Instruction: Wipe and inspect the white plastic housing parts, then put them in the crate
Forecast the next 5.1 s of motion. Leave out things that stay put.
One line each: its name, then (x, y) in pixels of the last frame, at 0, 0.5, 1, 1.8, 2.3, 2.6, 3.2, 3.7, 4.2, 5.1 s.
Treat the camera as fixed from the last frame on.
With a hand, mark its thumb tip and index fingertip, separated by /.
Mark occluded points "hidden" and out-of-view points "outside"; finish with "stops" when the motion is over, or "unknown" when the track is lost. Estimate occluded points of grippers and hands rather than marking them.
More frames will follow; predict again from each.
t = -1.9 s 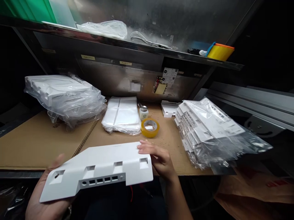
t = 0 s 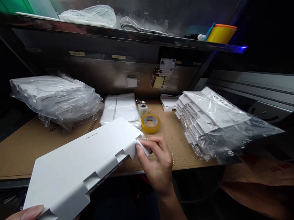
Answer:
white plastic housing: hidden hidden (92, 168) (103, 159) (96, 161) (96, 160) (96, 156) (106, 165) (112, 164) (109, 160)
small white wiping cloth: (143, 145) (135, 161) (163, 147) (123, 163) (107, 169) (106, 171) outside (156, 141) (158, 139) (165, 141)
right hand: (141, 146)/(139, 142) (136, 162)/(135, 158) (164, 147)/(164, 142) (125, 166)/(123, 163) (106, 173)/(102, 168) (108, 172)/(104, 168) outside (157, 138)/(152, 137) (157, 140)/(154, 138) (165, 140)/(165, 138)

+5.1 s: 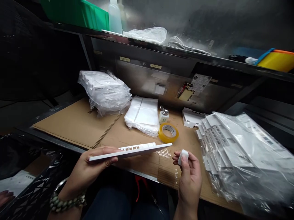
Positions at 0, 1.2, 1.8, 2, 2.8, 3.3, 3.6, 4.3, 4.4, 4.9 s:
white plastic housing: (131, 152) (125, 144) (109, 144) (112, 140) (117, 140) (117, 136) (121, 136) (112, 138) (109, 139) (112, 143)
small white wiping cloth: (184, 156) (136, 162) (166, 112) (165, 111) (119, 171) (119, 166) (129, 160) (171, 147) (165, 150) (165, 153)
left hand: (119, 157)/(120, 153) (103, 143)/(113, 137) (92, 147)/(98, 137) (95, 139)/(103, 132) (110, 129)/(106, 119) (116, 134)/(102, 120) (114, 133)/(107, 121) (83, 133)/(91, 131) (83, 137)/(91, 133) (86, 140)/(94, 137)
right hand: (184, 155)/(183, 153) (136, 168)/(132, 158) (167, 110)/(166, 111) (167, 111)/(165, 112) (117, 168)/(112, 164) (123, 169)/(118, 163) (129, 164)/(124, 158) (171, 149)/(169, 144) (168, 151)/(165, 145) (163, 156)/(160, 149)

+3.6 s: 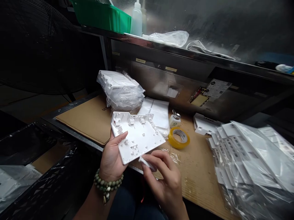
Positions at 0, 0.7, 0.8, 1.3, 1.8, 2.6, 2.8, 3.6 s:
white plastic housing: (136, 136) (124, 136) (121, 137) (124, 142) (121, 153) (149, 151) (150, 152) (148, 145)
small white wiping cloth: (145, 162) (187, 153) (181, 156) (180, 159) (186, 141) (164, 128) (159, 128) (181, 134)
left hand: (130, 133)/(122, 120) (101, 130)/(106, 128) (100, 133)/(105, 130) (101, 136)/(107, 133) (98, 151)/(109, 141) (147, 145)/(135, 128) (155, 144)/(142, 127) (121, 127)/(137, 124)
right hand: (144, 166)/(140, 159) (187, 156)/(185, 151) (183, 158)/(181, 151) (177, 162)/(175, 154) (188, 144)/(186, 138) (167, 133)/(167, 127) (162, 132)/(161, 124) (181, 131)/(184, 132)

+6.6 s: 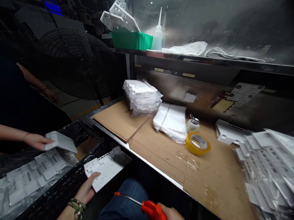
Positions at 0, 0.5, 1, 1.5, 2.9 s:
white plastic housing: (107, 168) (131, 170) (172, 174) (222, 184) (200, 160)
red air blow gun: hidden (151, 188) (159, 187) (169, 186) (169, 186)

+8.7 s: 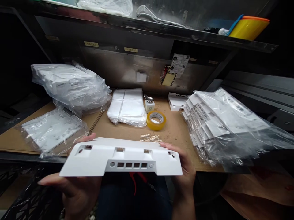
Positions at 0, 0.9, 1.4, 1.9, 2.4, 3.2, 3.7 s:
white plastic housing: (123, 158) (130, 150) (126, 154) (126, 153) (123, 158) (102, 144) (109, 140)
small white wiping cloth: (155, 121) (155, 121) (155, 121) (155, 121) (155, 121) (153, 120) (143, 116)
right hand: (165, 157)/(167, 148) (178, 155)/(173, 147) (176, 169)/(169, 156) (174, 168)/(168, 157) (164, 155)/(161, 152) (156, 119)/(156, 119) (147, 119)/(145, 115)

